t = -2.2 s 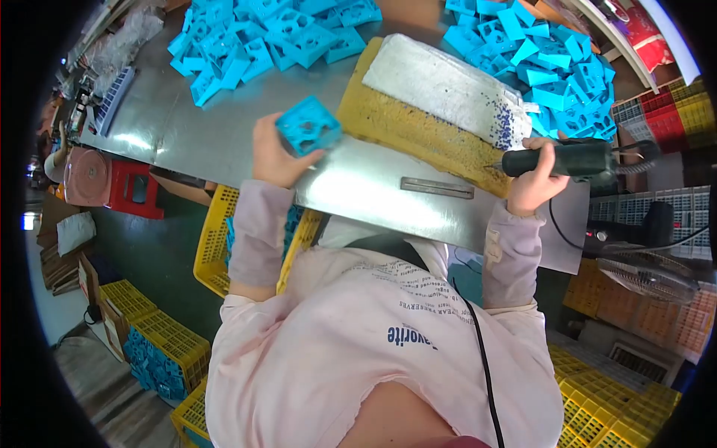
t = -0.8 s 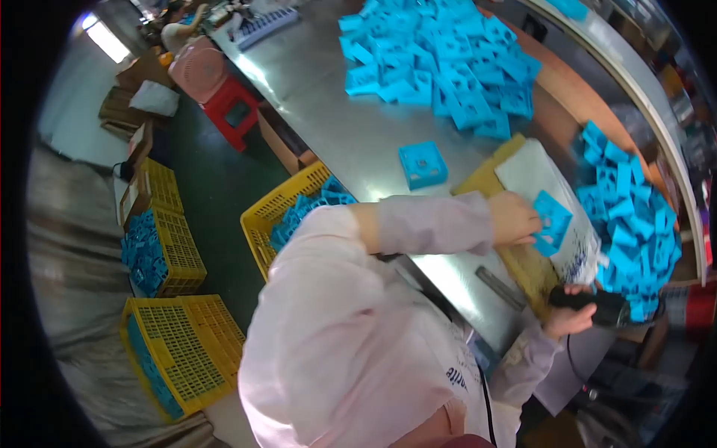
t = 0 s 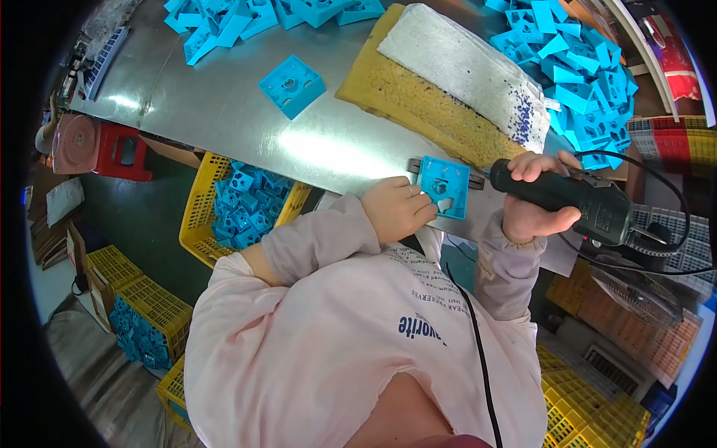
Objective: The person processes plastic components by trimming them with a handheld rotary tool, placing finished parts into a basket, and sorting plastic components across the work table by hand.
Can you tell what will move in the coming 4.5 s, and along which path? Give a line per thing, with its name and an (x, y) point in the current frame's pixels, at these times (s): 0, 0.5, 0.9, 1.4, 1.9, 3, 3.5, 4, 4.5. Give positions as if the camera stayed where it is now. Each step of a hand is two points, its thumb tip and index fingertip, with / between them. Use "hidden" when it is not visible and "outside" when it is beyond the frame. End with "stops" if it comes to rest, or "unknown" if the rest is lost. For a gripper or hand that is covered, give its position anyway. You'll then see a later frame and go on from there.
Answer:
black corded rotary tool: (563, 197) (524, 175) (519, 177) (513, 171) (509, 173) (523, 156) (536, 174) (530, 173) (516, 149)
left hand: (424, 218)/(427, 211) (420, 223)/(423, 216) (428, 210)/(432, 156) (429, 208)/(431, 157) unknown
right hand: (578, 226)/(562, 145) (529, 194)/(502, 125) (534, 206)/(503, 128) (536, 207)/(499, 124) (527, 214)/(496, 129) (554, 184)/(506, 111) (561, 208)/(524, 132) (554, 214)/(519, 130) (531, 184)/(491, 117)

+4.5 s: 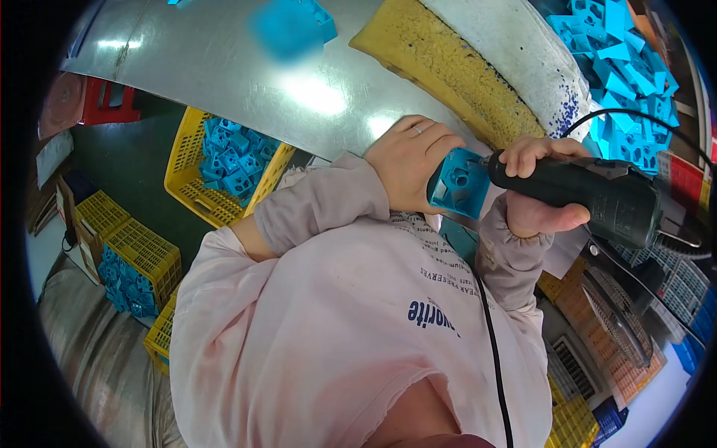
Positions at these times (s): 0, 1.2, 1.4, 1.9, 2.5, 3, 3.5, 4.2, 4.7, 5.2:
black corded rotary tool: (577, 190) (592, 204) (592, 212) (589, 219) (585, 177) (591, 186) (590, 205) (592, 224) (593, 243) (584, 231)
left hand: (447, 199)/(463, 146) (446, 205)/(465, 150) (445, 204)/(466, 150) (446, 204)/(463, 150) (449, 199)/(466, 146) (447, 202)/(465, 147) (446, 204)/(465, 150) (443, 207)/(477, 164) (442, 206)/(484, 183) (442, 207)/(483, 183)
right hand: (581, 244)/(557, 132) (608, 239)/(592, 147) (604, 251)/(589, 155) (593, 265)/(588, 164) (584, 206)/(552, 115) (623, 250)/(600, 128) (613, 274)/(595, 156) (611, 298)/(610, 177) (613, 307)/(614, 203) (604, 297)/(590, 191)

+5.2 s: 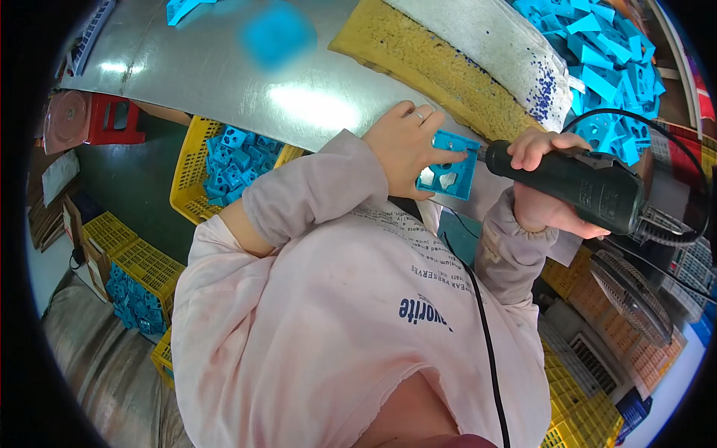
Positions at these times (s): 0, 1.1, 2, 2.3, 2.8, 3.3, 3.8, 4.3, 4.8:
black corded rotary tool: (567, 179) (574, 176) (582, 144) (581, 149) (580, 156) (563, 146) (552, 160) (554, 188) (579, 203)
blue plastic housing: (277, 36) (277, 36) hidden hidden (288, 24) (165, 151) hidden hidden hidden
blue plastic housing: (448, 165) (447, 166) (243, 34) (241, 37) (266, 31) (144, 148) hidden hidden hidden
blue plastic housing: hidden hidden hidden hidden hidden (610, 152) (610, 152) (604, 157) (558, 101)
left hand: (427, 188)/(464, 159) (429, 187)/(466, 161) (203, 38)/(270, 29) (186, 38)/(265, 21) (283, 57)/(251, 22) (163, 165)/(134, 157) (486, 50)/(516, 22) (591, 160)/(611, 160) (527, 116)/(544, 103)
right hand: (606, 251)/(562, 136) (609, 248)/(576, 121) (613, 188)/(584, 104) (569, 126)/(578, 111) (558, 131)/(547, 134) (530, 132)/(557, 118) (522, 142)/(547, 128) (530, 169)/(554, 152) (570, 185)/(578, 157)

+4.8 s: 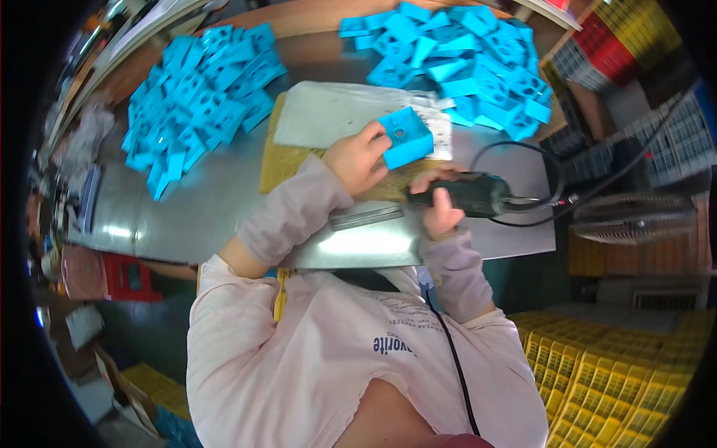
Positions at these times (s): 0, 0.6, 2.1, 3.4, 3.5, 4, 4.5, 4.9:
black corded rotary tool: (462, 196) (449, 189) (368, 210) (319, 180) (321, 168) (358, 174) (396, 183) (392, 191)
blue plastic housing: (403, 138) (363, 232) (352, 237) (348, 237) (350, 237) stops
left hand: (386, 167)/(388, 149) (346, 265)/(348, 258) (352, 257)/(333, 213) stops
right hand: (435, 190)/(440, 164) (469, 208)/(439, 145) (389, 244)/(351, 174) (311, 201)/(309, 169) (313, 178)/(311, 162) (374, 187)/(340, 146) (425, 201)/(375, 151) (421, 214)/(374, 154)

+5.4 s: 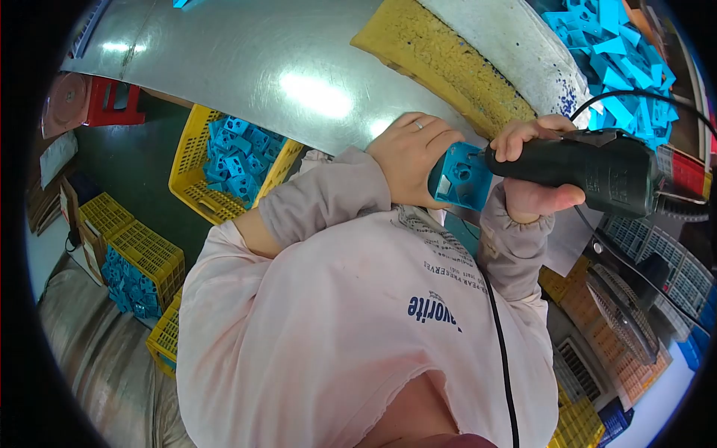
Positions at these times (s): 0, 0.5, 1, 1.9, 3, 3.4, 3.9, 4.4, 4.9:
black corded rotary tool: (574, 167) (569, 151) (591, 190) (590, 209) (581, 168) (601, 210) (618, 182) (601, 187) (606, 202)
blue plastic housing: (462, 176) (461, 175) (463, 175) (465, 175) (464, 176) (464, 177) (323, 12) stops
blue plastic housing: hidden hidden hidden hidden hidden hidden (605, 49) (601, 41) (598, 35)
left hand: (451, 194)/(463, 142) (451, 194)/(463, 138) (448, 198)/(465, 145) (447, 198)/(465, 144) (450, 193)/(464, 140) (447, 200)/(468, 146) (393, 12)/outside (587, 56)/(581, 45) (573, 16)/(566, 12)
right hand: (586, 222)/(541, 111) (578, 185)/(521, 90) (609, 235)/(592, 133) (598, 257)/(595, 156) (592, 208)/(550, 108) (609, 253)/(597, 161) (608, 158)/(617, 154) (586, 174)/(599, 152) (616, 200)/(611, 177)

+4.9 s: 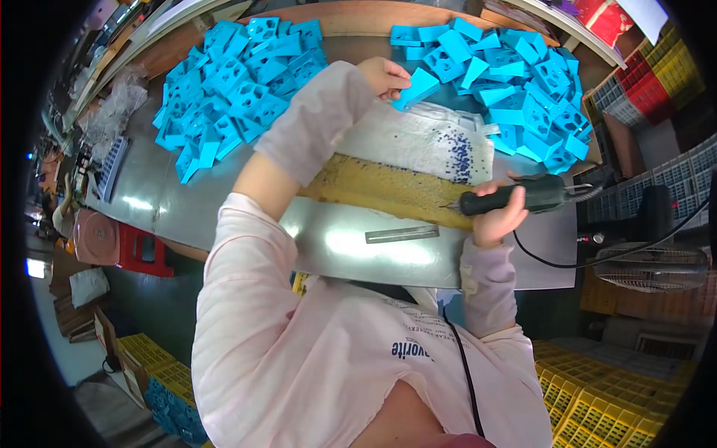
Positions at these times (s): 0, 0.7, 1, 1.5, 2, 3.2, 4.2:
black corded rotary tool: (515, 197) (488, 235) (470, 237) (472, 238) (452, 249) (368, 225) (351, 214)
blue plastic housing: (416, 88) (362, 208) (307, 216) (318, 238) (352, 259) (336, 259) (338, 257)
left hand: (409, 86)/(408, 86) (355, 222)/(359, 212) (299, 193)/(320, 202) (326, 245)/(332, 241) (349, 283)/(348, 279) (361, 271)/(346, 231) (361, 272)/(348, 230)
right hand: (520, 188)/(509, 175) (473, 231)/(483, 200) (459, 235)/(463, 201) (472, 238)/(467, 194) (460, 277)/(448, 201) (379, 254)/(357, 190) (354, 231)/(338, 191)

